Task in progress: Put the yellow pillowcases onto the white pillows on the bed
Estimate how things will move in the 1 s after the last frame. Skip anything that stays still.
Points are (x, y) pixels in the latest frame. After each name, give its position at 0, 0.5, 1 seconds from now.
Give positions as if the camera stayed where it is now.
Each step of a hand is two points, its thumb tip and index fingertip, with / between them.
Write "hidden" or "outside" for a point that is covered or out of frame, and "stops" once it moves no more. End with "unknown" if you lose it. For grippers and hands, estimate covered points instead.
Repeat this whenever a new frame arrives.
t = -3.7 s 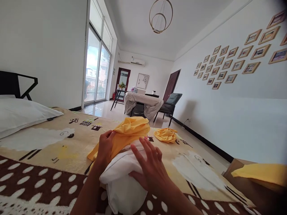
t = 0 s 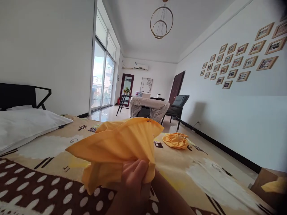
yellow rabbit-print pillowcase: (123, 146) (175, 148) (170, 165)
left hand: (146, 167)/(147, 180) (145, 164)/(149, 173) (145, 175)/(150, 180)

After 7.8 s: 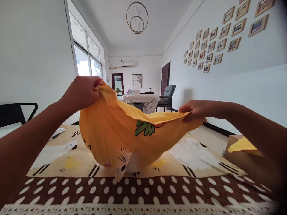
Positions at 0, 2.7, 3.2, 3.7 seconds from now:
yellow rabbit-print pillowcase: (128, 134) (133, 122) (135, 88) (127, 109)
white pillow: (132, 164) (143, 152) (143, 109) (137, 138)

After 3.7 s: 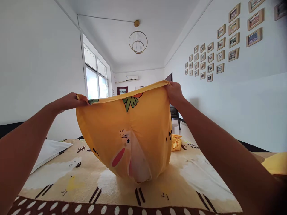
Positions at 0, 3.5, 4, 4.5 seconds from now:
yellow rabbit-print pillowcase: (128, 128) (127, 150) (124, 155) (126, 163)
white pillow: (138, 160) (137, 183) (122, 186) (120, 196)
right hand: (161, 86)/(162, 87) (188, 105)/(188, 107) (187, 116)/(187, 117) (176, 108)/(174, 110)

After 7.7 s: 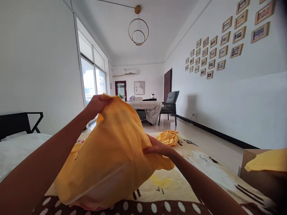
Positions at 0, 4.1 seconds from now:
yellow rabbit-print pillowcase: (112, 152) (134, 198)
left hand: (116, 100)/(113, 102) outside
right hand: (145, 153)/(137, 138) outside

